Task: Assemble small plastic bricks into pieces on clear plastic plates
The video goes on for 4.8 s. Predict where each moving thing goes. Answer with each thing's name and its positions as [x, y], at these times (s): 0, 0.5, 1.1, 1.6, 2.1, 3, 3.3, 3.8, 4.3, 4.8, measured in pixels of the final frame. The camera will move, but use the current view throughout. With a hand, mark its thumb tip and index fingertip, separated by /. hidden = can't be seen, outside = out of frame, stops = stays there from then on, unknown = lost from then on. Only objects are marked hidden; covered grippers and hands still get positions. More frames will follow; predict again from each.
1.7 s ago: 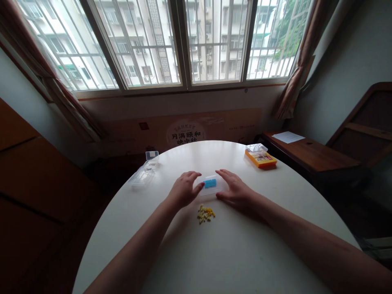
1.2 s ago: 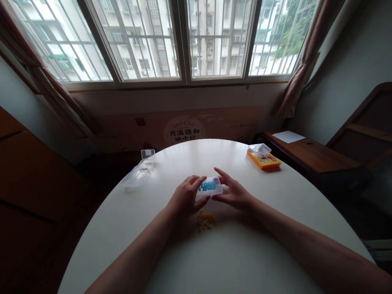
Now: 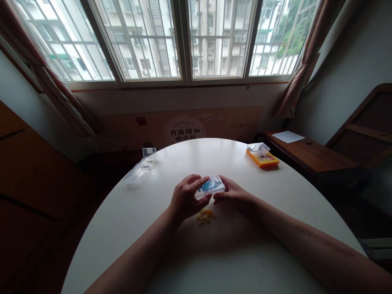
clear plastic hinged box: [210, 186] [210, 186] [205, 184] [204, 180] [208, 185] [219, 189] [214, 190] [205, 194] [210, 182] [221, 170]
bunch of small blue bricks: [208, 186] [211, 187] [209, 188] [198, 183] [205, 185] [217, 195] [214, 197] [211, 200] stops
left hand: [209, 193]/[209, 179] [207, 189]/[208, 178] [188, 169]/[197, 176] [190, 170]/[196, 175] [198, 175]/[204, 179] [214, 213]/[211, 185] [213, 214]/[214, 185] [214, 215]/[215, 191] [214, 213]/[214, 189] [214, 201]/[214, 179]
right hand: [214, 197]/[210, 184] [214, 200]/[210, 183] [216, 202]/[208, 177] [217, 196]/[216, 164] [220, 189]/[212, 173] [229, 200]/[217, 186] [229, 201]/[214, 188] [230, 197]/[211, 199] [234, 190]/[216, 186] [229, 185]/[229, 161]

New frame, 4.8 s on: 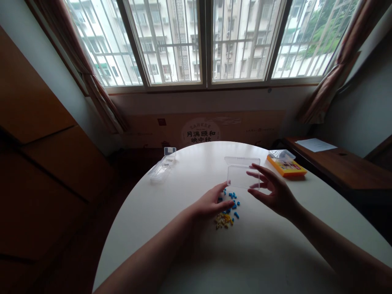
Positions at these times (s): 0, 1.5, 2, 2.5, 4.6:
clear plastic hinged box: [243, 174] [141, 196] stops
left hand: [235, 204]/[234, 182] [137, 192]/[138, 194] [181, 179]/[181, 169] unknown
right hand: [251, 190]/[253, 165] [249, 185]/[244, 183] [251, 184]/[245, 185] [252, 183]/[246, 183] [302, 164]/[298, 155]

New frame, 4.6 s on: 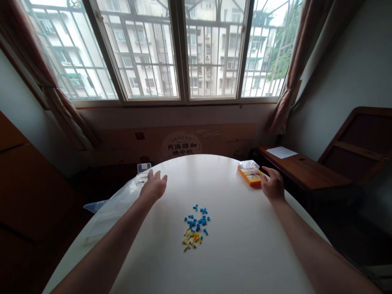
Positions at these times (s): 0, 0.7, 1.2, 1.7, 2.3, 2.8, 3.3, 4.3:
clear plastic hinged box: [249, 165] [249, 165] [235, 184] [194, 241] [191, 261] [189, 262] [181, 262] [217, 212]
bunch of small brown bricks: hidden hidden hidden [200, 230] [199, 256] [195, 256] [186, 260] [222, 210]
left hand: [165, 176]/[161, 173] [163, 199]/[168, 201] [163, 200]/[169, 202] [164, 214]/[172, 204] [191, 273]/[205, 247] [194, 269]/[204, 247] [174, 221]/[184, 225] [198, 260]/[192, 213]
right hand: [264, 176]/[261, 167] [248, 162]/[249, 157] unknown

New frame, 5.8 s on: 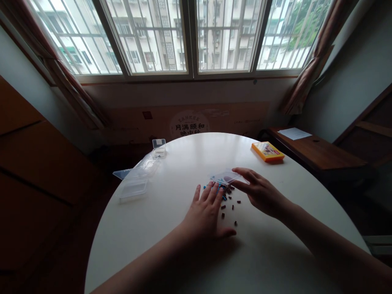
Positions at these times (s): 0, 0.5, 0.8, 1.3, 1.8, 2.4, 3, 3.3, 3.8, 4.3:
clear plastic hinged box: [227, 177] [225, 179] [239, 170] [245, 168] [248, 161] [225, 198] [218, 191] [180, 165] [177, 151] [176, 152]
bunch of small brown bricks: [228, 195] [228, 195] [228, 195] [232, 187] [232, 192] stops
left hand: [236, 233]/[223, 189] [237, 227]/[225, 190] [234, 218]/[225, 189] [250, 216]/[252, 204] [238, 188]/[241, 184] [213, 208]/[204, 175] [211, 203]/[206, 189] [186, 169]/[177, 163] [182, 152]/[175, 149] [134, 194]/[135, 190]
right hand: [250, 186]/[228, 184] [251, 184]/[227, 184] [253, 181]/[242, 161] [254, 178]/[246, 158] [251, 178]/[254, 154] [233, 212]/[230, 183] [234, 208]/[230, 182] [240, 188]/[235, 174] [241, 186]/[234, 176] [242, 188]/[234, 185]

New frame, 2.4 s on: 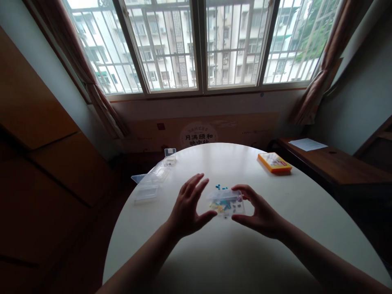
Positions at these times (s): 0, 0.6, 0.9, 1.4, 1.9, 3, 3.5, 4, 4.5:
clear plastic hinged box: [146, 191] [146, 191] [146, 191] [146, 191] [149, 188] [177, 170] [179, 173] stops
clear plastic hinged box: [227, 203] [221, 196] [188, 172] [186, 159] stops
orange plastic box with label: [274, 163] [274, 163] [274, 163] [274, 163] [274, 163] [274, 161] [272, 161] [267, 160] [245, 168]
left hand: [217, 212]/[209, 180] [215, 208]/[211, 194] [195, 176]/[186, 170] [192, 160]/[185, 157] [148, 196]/[149, 192] [181, 177]/[184, 172] [199, 189]/[202, 188] [196, 188]/[201, 187] [202, 192]/[207, 186]
right hand: [236, 217]/[233, 190] [236, 213]/[232, 188] [243, 195]/[238, 182] [244, 194]/[237, 183] [245, 195]/[237, 192] [282, 168]/[283, 158] [271, 169]/[284, 160] [267, 168]/[281, 156] [252, 181]/[259, 157]

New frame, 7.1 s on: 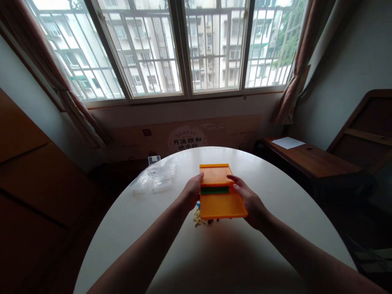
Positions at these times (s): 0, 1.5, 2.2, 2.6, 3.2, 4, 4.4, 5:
orange plastic box with label: [220, 193] [240, 175] [225, 176] [220, 179] [216, 181] [229, 186] [208, 216] [204, 212]
bunch of small green bricks: [215, 190] [238, 195] [227, 197] [218, 204] [217, 204] hidden hidden hidden
right hand: [234, 183]/[228, 175] [251, 176]/[245, 173] [238, 190]/[230, 184] [236, 199]/[225, 192] [239, 198]/[228, 199] [242, 191]/[242, 179] [220, 214]/[217, 201] [220, 202]/[218, 191]

